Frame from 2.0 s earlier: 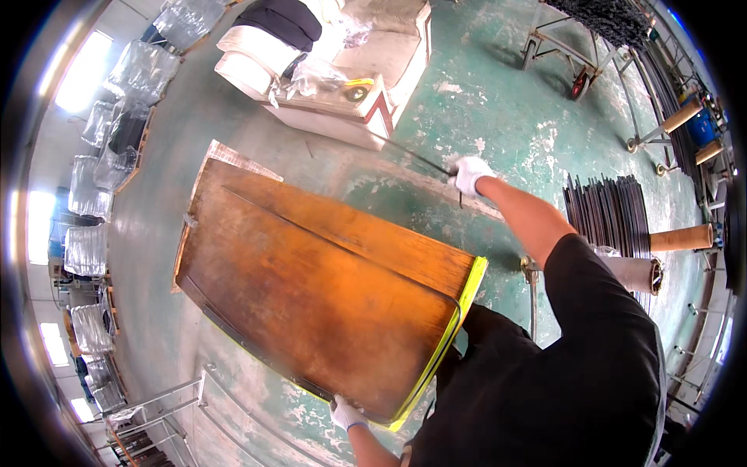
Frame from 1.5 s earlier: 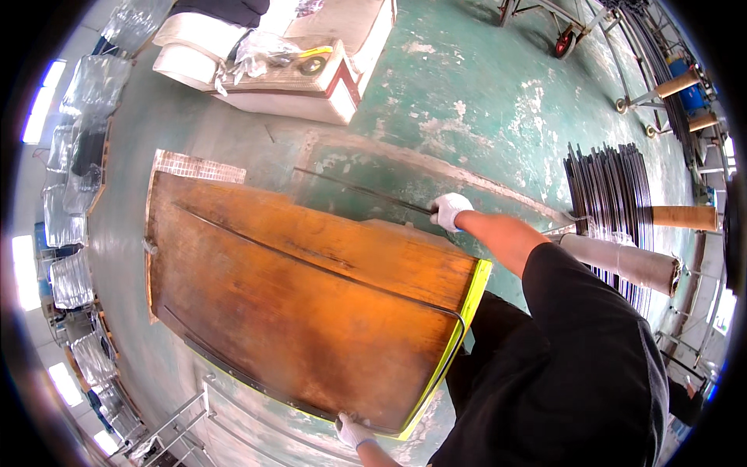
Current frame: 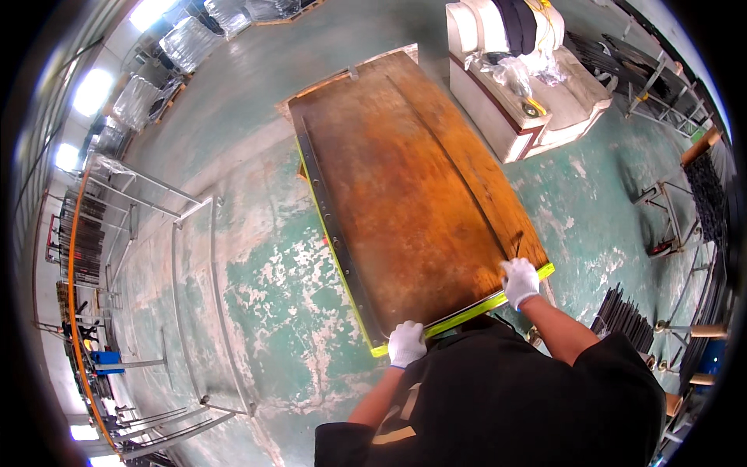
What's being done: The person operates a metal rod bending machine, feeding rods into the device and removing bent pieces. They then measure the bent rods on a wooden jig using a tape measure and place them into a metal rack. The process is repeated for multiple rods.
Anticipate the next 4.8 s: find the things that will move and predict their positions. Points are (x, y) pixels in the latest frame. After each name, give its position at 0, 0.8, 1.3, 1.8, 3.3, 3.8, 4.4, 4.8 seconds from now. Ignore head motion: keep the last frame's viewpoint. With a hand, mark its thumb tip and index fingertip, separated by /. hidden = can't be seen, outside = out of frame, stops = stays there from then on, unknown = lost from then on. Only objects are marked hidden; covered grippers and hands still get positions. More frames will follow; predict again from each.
U-shaped black metal rod: (460, 312) (452, 314) (460, 309) (465, 305) (443, 272) (414, 349) (449, 309) (459, 304)
tape measure with wrist strap: (514, 272) (495, 289) (509, 281) (522, 267) (479, 300) (466, 274) (505, 246) (518, 265)
left hand: (422, 334)/(420, 332) (420, 335)/(420, 331) (420, 335)/(420, 330) (419, 332)/(417, 330) (448, 219)/(447, 203) (340, 281)/(346, 257) (366, 288)/(359, 280) (408, 326)/(407, 322)
right hand: (504, 277)/(504, 267) (483, 300)/(488, 297) (498, 290)/(504, 287) (513, 269)/(519, 257) (456, 322)/(455, 301) (460, 280)/(459, 272) (497, 244)/(502, 239) (506, 269)/(516, 263)

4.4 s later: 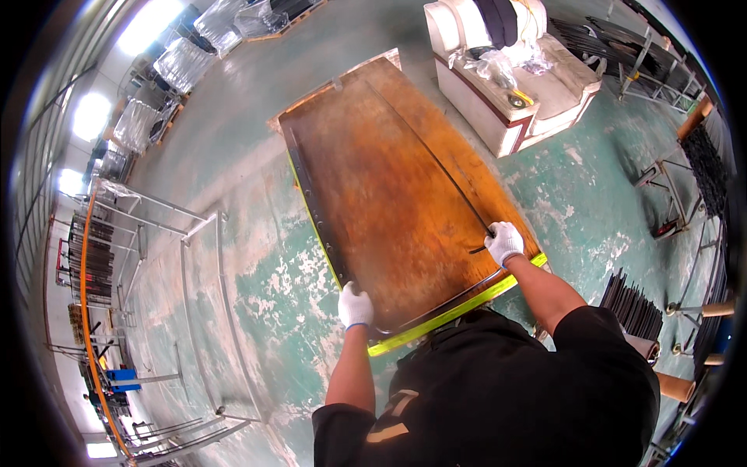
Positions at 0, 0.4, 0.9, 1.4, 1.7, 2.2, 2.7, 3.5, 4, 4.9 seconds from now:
U-shaped black metal rod: (444, 306) (455, 301) (461, 304) (460, 304) (459, 306) (472, 293) stops
tape measure with wrist strap: (495, 239) (510, 257) (512, 260) (514, 259) (563, 222) (417, 327) (377, 352) (249, 317) (210, 262) (234, 185)
left hand: (360, 290)/(354, 283) (404, 325)/(403, 321) (413, 331)/(408, 330) (413, 330)/(408, 330) (406, 327)/(404, 324) (424, 328)/(410, 301) (383, 361)/(372, 331) (268, 318)/(273, 314) (234, 269)/(237, 273) (244, 176)/(243, 181)
right hand: (487, 238)/(492, 233) (498, 263)/(508, 256) (501, 267)/(509, 260) (506, 264)/(515, 258) (552, 210)/(553, 210) (427, 322)/(423, 313) (376, 350)/(372, 343) (301, 276)/(311, 276) (399, 117)/(400, 126) (379, 118)/(403, 108)

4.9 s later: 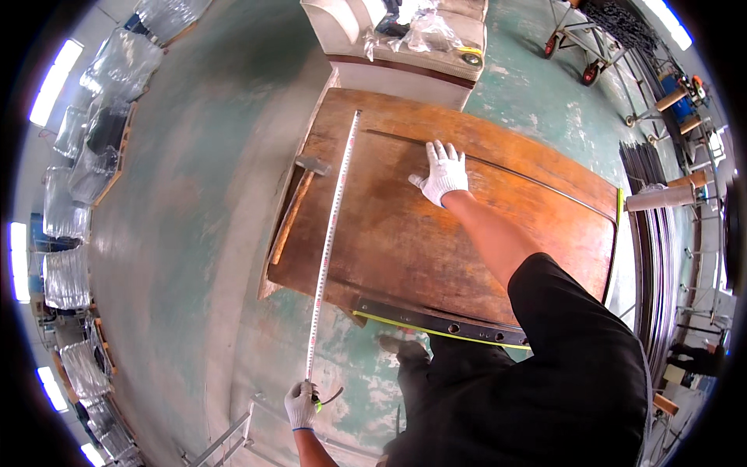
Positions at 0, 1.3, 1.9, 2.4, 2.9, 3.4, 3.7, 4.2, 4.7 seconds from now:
U-shaped black metal rod: (614, 255) (614, 255) (614, 255) (614, 255) (614, 255) (614, 255) (614, 255) (614, 255) (607, 282)
tape measure with wrist strap: (310, 400) (313, 386) (315, 386) (314, 386) (318, 388) (410, 405) (479, 411) (552, 355) (573, 300)
left hand: (305, 381)/(313, 386) (314, 371)/(319, 374) (315, 370)/(321, 375) (315, 371)/(321, 376) (317, 372)/(325, 375) (394, 383)/(400, 380) (456, 389)/(462, 388) (529, 330)/(528, 337) (552, 306)/(546, 303)

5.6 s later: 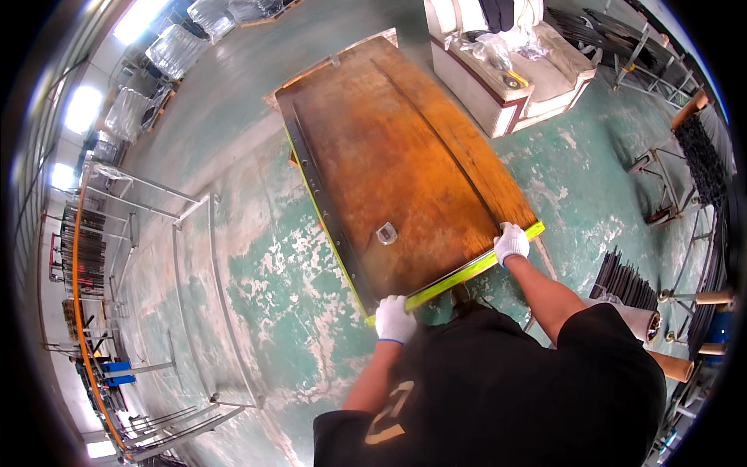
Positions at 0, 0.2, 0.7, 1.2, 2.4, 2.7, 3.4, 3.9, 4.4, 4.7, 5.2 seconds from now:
U-shaped black metal rod: (449, 276) (445, 277) (450, 275) (454, 279) (430, 284) (432, 282) (429, 286) (439, 279) (446, 275) (445, 277) (457, 272)
left hand: (408, 307)/(405, 302) (408, 307)/(405, 303) (407, 305)/(404, 300) (406, 291)/(402, 284) (357, 273)/(359, 263) (366, 278)/(362, 271) (406, 306)/(401, 303) (409, 309)/(403, 303) (412, 306)/(407, 301) (407, 306)/(402, 303) (407, 302)/(402, 300)
right hand: (497, 237)/(502, 226) (497, 236)/(503, 225) (500, 232)/(505, 223) (489, 237)/(484, 231) (465, 267)/(464, 262) (461, 268)/(466, 264) (452, 276)/(457, 272) (478, 250)/(483, 242) (504, 227)/(505, 217) (501, 229)/(502, 220) (497, 224)/(495, 219)

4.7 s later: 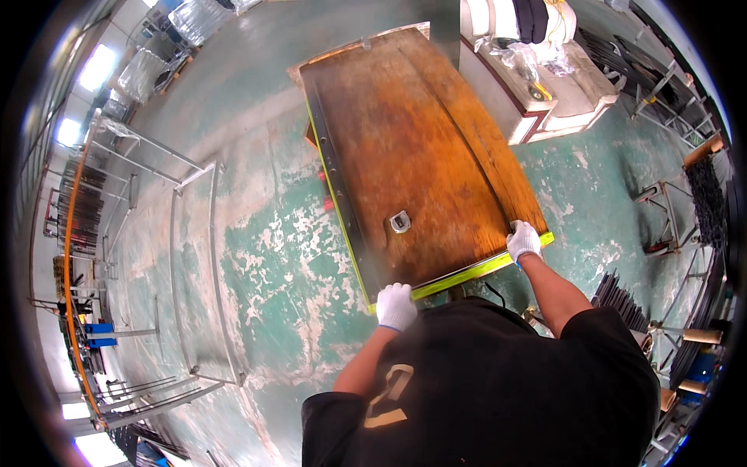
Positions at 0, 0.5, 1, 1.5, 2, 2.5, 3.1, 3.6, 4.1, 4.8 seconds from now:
U-shaped black metal rod: (458, 272) (464, 269) (457, 276) (298, 367) (206, 430) (161, 457) (108, 443) (94, 419) (96, 396) (94, 418)
left hand: (410, 298)/(406, 295) (411, 294)/(406, 291) (398, 307)/(399, 305) (271, 406)/(269, 404) (209, 465)/(205, 463) outside outside outside outside outside
right hand: (511, 234)/(513, 225) (508, 228)/(507, 223) (506, 230)/(508, 227) (319, 291)/(306, 293) (213, 396)/(220, 393) (159, 437)/(169, 439) (107, 435)/(114, 433) (93, 416)/(98, 413) (83, 395)/(81, 384) (91, 413)/(92, 410)

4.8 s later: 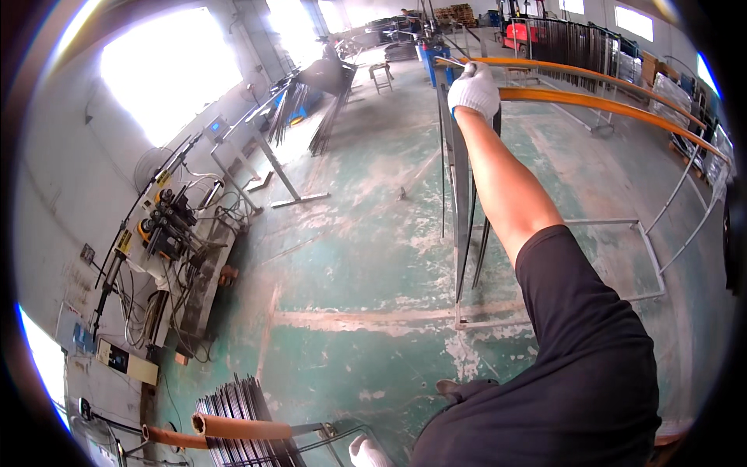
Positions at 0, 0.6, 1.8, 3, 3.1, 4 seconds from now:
left hand: (366, 441)/(360, 436) outside outside outside outside unknown
right hand: (469, 62)/(471, 67) (366, 273)/(372, 265) (256, 458)/(251, 458) outside outside unknown

